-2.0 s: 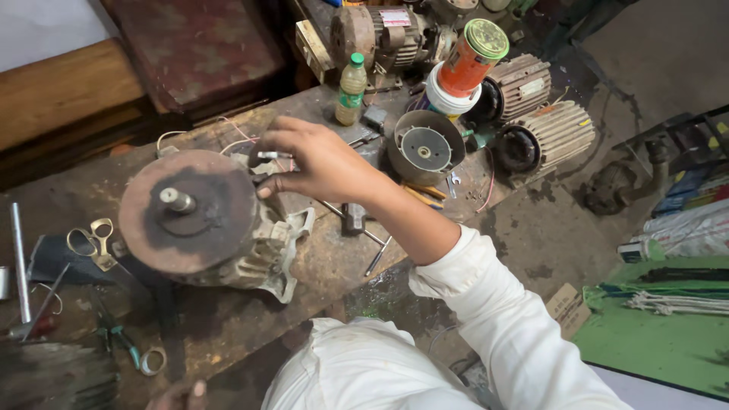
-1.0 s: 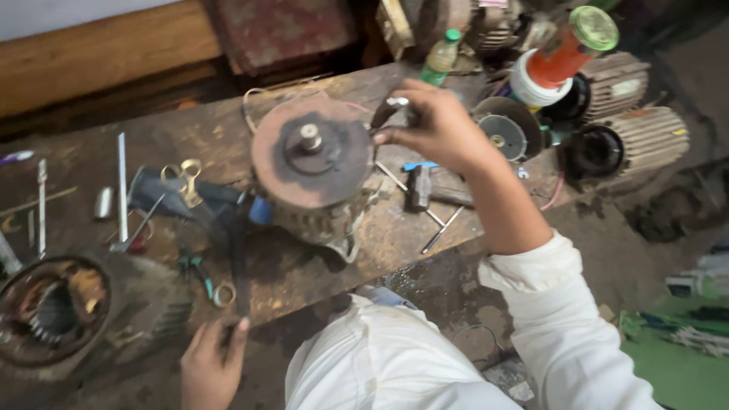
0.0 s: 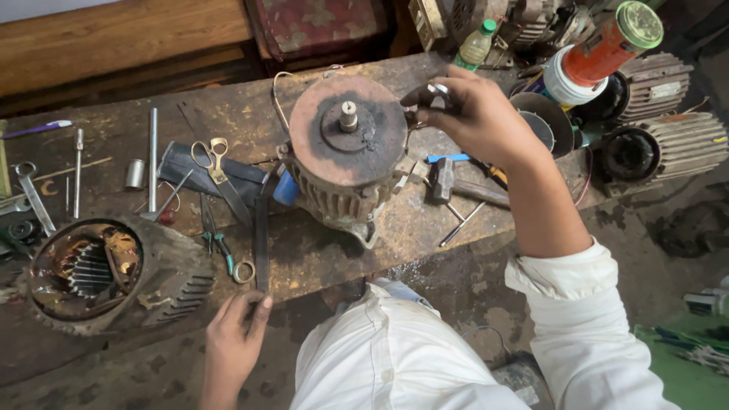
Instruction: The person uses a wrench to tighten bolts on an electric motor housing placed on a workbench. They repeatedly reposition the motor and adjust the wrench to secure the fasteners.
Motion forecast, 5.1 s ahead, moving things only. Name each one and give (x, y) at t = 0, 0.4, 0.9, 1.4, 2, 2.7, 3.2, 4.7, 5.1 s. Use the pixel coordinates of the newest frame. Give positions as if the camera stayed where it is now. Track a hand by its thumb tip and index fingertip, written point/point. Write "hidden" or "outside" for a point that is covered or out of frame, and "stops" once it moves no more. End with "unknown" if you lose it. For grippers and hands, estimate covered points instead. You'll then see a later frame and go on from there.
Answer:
silver open-end wrench: (439, 90) (424, 90) (423, 87) (422, 78) (440, 51) (451, 25) (469, 19) (491, 29) (477, 25)
left hand: (268, 301)/(260, 297) (257, 308)/(249, 305) (246, 309)/(239, 304) (248, 307)/(242, 302) (257, 299)/(249, 295) (297, 259)/(285, 259) (329, 247)/(316, 246) (383, 265)/(370, 264) (393, 260)/(379, 258)
right hand: (414, 122)/(413, 98) (403, 131)/(409, 99) (403, 120)/(404, 90) (400, 120)/(408, 97) (410, 101)/(417, 60) (411, 73)/(418, 36) (432, 57)/(438, 22) (453, 72)/(462, 41) (451, 71)/(457, 34)

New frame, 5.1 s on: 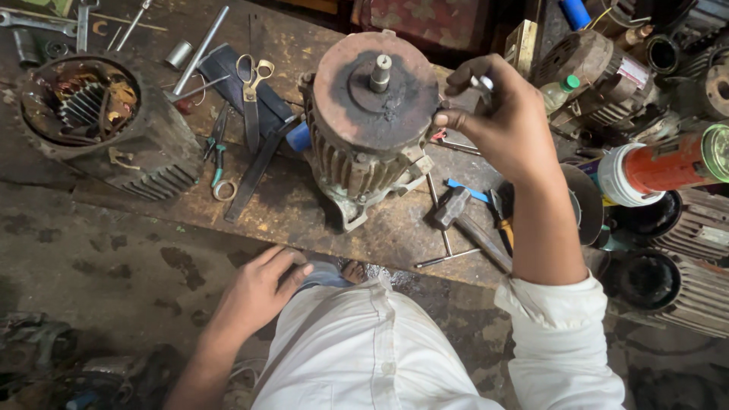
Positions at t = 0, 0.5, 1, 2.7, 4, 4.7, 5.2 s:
silver open-end wrench: (482, 87) (499, 93) (484, 94) hidden (346, 153) (415, 178) (392, 229)
left hand: (310, 270)/(301, 261) (312, 275)/(304, 266) (319, 279)/(309, 271) (332, 84)/(326, 78) (325, 118)/(343, 97) (315, 110)/(340, 94) (309, 137)/(353, 121)
right hand: (440, 119)/(461, 86) (448, 112)/(463, 87) (451, 121)/(464, 90) (631, 290)/(631, 289) (330, 165)/(341, 147) (438, 192)/(432, 188) (401, 242)/(395, 235)

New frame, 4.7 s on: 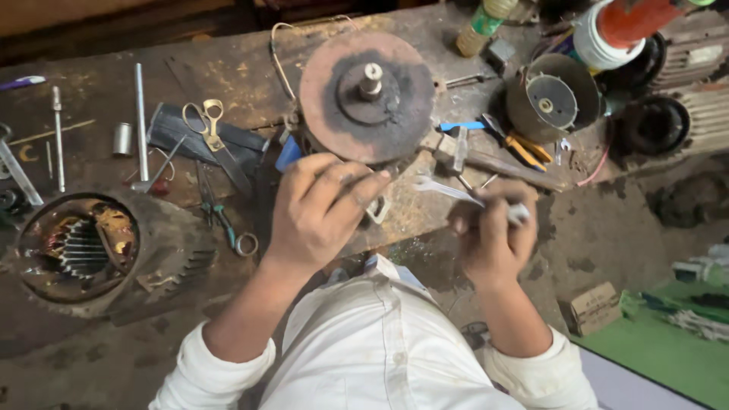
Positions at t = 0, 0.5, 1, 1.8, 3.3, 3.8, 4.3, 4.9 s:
silver open-end wrench: (467, 197) (462, 245) (496, 211) (488, 174) (504, 169) (504, 168) (500, 168) (494, 167)
left hand: (363, 194)/(385, 174) (375, 223)/(404, 188) (385, 194)/(413, 174) (404, 173)/(429, 159) unknown
right hand: (498, 204)/(487, 199) (479, 254)/(464, 246) (511, 215)/(493, 214) (494, 156)/(483, 166) (509, 157)/(499, 167) (510, 155)/(501, 168) (505, 156)/(497, 168) (499, 157)/(492, 169)

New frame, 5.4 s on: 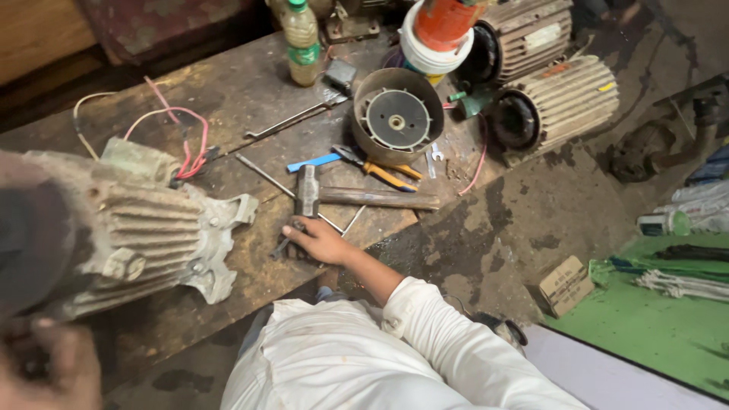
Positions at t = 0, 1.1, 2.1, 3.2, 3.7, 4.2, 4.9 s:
left hand: (88, 302)/(56, 319) (38, 310)/outside (30, 315)/(25, 332) (54, 294)/(49, 308) (55, 295)/(53, 309) (57, 300)/(56, 312) (53, 304)/(55, 316)
right hand: (285, 230)/(287, 238) (275, 224)/(275, 224) (273, 225)/(276, 234) (277, 227)/(282, 237) stops

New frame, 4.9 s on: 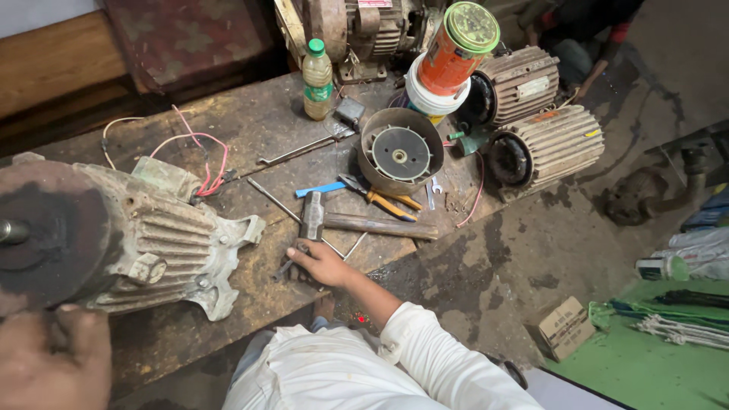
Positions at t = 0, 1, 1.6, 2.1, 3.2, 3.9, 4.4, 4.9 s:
silver open-end wrench: (287, 264) (286, 265) (286, 266) (286, 263) (289, 264) (286, 261) (230, 278) outside
left hand: (76, 318)/(75, 331) (71, 325)/(69, 340) (66, 322)/(50, 302) (68, 320)/(51, 303) (74, 318)/(60, 313) (82, 313)/(49, 331) (38, 320)/(10, 338) outside
right hand: (289, 252)/(293, 262) (289, 251)/(290, 262) (287, 253)/(288, 260) (288, 252)/(289, 261) (291, 251)/(293, 262) (283, 248)/(285, 243) (217, 285)/(214, 284) outside

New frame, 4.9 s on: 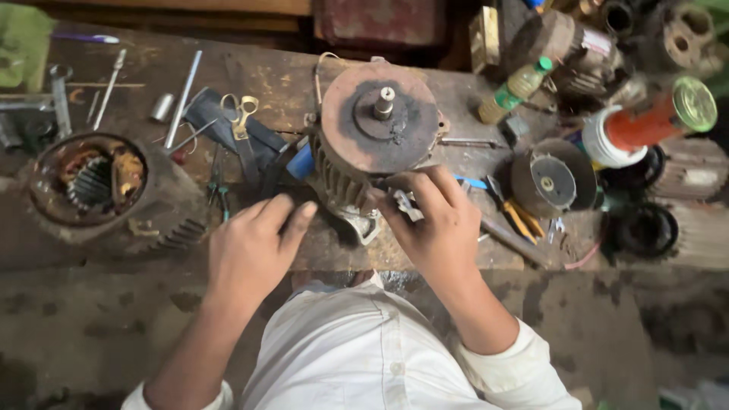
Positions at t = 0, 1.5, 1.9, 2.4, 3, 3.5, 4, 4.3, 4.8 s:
silver open-end wrench: (407, 205) (312, 187) (297, 194) (295, 192) (290, 195) (300, 193) (292, 195) (290, 196) (293, 188)
left hand: (311, 208)/(285, 220) (219, 219)/(203, 219) (214, 221)/(196, 223) (211, 226)/(192, 223) (220, 229)/(203, 225) (230, 228)/(216, 224) (236, 232)/(224, 226) (238, 236)/(229, 229) (244, 237)/(231, 233)
right hand: (377, 198)/(396, 183) (296, 193)/(320, 180) (293, 196)/(313, 178) (285, 193)/(311, 182) (291, 199)/(313, 184) (294, 197)/(316, 182) (297, 207)/(319, 176) (300, 206)/(320, 179) (301, 200)/(321, 181)

